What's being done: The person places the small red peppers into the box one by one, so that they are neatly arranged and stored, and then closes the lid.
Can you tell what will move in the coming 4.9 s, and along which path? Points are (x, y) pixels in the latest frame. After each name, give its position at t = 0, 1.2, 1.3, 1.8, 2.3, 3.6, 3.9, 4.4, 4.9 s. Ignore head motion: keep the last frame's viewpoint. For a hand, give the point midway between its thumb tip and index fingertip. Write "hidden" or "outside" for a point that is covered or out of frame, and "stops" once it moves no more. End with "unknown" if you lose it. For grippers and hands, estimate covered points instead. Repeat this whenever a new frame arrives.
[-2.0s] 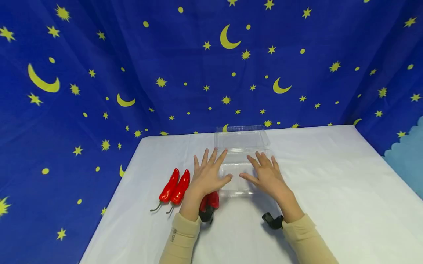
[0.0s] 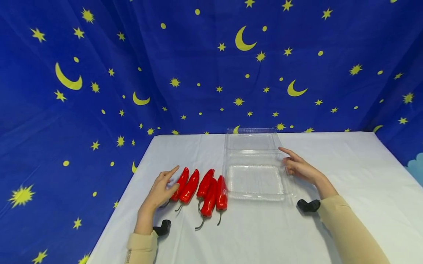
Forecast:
small red pepper: (180, 183) (180, 182) (180, 181) (181, 169) (203, 153) (259, 176) (259, 184) (260, 186) (258, 188)
left hand: (177, 176) (178, 182) (178, 180) (180, 168) (200, 154) (257, 177) (257, 185) (259, 187) (259, 189)

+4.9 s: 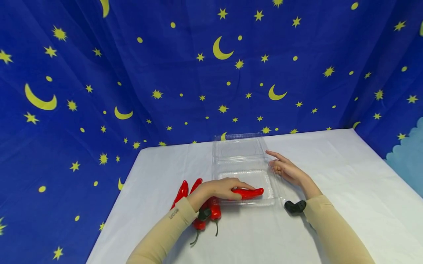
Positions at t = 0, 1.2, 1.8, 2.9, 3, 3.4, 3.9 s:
left hand: (247, 195) (247, 198) (246, 186) (201, 159) (194, 159) (177, 165) (179, 179)

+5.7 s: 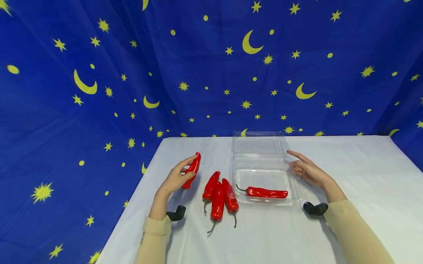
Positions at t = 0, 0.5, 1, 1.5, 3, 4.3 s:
small red pepper: (192, 171) (202, 159) (218, 152) (242, 153) (262, 177) (264, 181)
left hand: (194, 164) (202, 152) (219, 147) (242, 151) (263, 180) (259, 170)

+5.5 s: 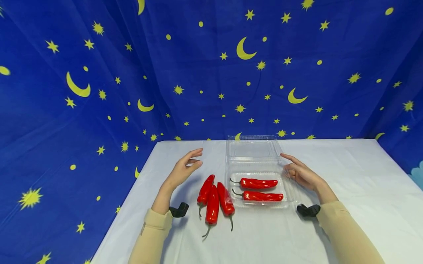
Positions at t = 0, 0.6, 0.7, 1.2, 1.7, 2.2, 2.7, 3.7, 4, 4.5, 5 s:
small red pepper: (206, 190) (206, 190) (206, 190) (207, 190) (208, 189) (205, 182) (203, 168) (215, 153) (223, 150) (242, 153) (256, 165)
left hand: (201, 157) (207, 179) (208, 181) (210, 186) (210, 186) (207, 179) (203, 165) (214, 150) (221, 148) (242, 152) (254, 165)

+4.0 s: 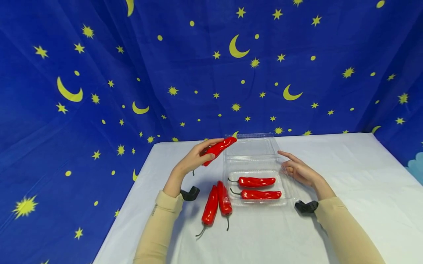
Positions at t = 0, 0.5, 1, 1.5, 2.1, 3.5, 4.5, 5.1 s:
small red pepper: (219, 150) (238, 152) (252, 164) (255, 170) (257, 180) (259, 185) stops
left hand: (217, 148) (237, 151) (251, 164) (254, 170) (256, 181) (251, 169) (199, 150) (209, 180)

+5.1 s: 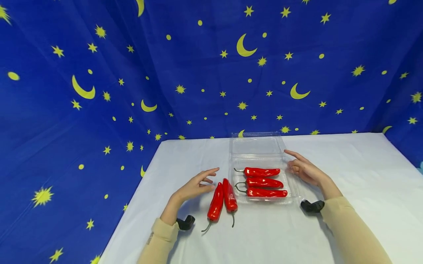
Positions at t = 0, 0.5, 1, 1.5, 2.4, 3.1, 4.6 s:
small red pepper: (216, 202) (216, 203) (215, 203) (209, 192) (222, 154) (251, 161) (262, 183)
left hand: (215, 177) (220, 195) (222, 198) (213, 186) (224, 149) (254, 162) (262, 180)

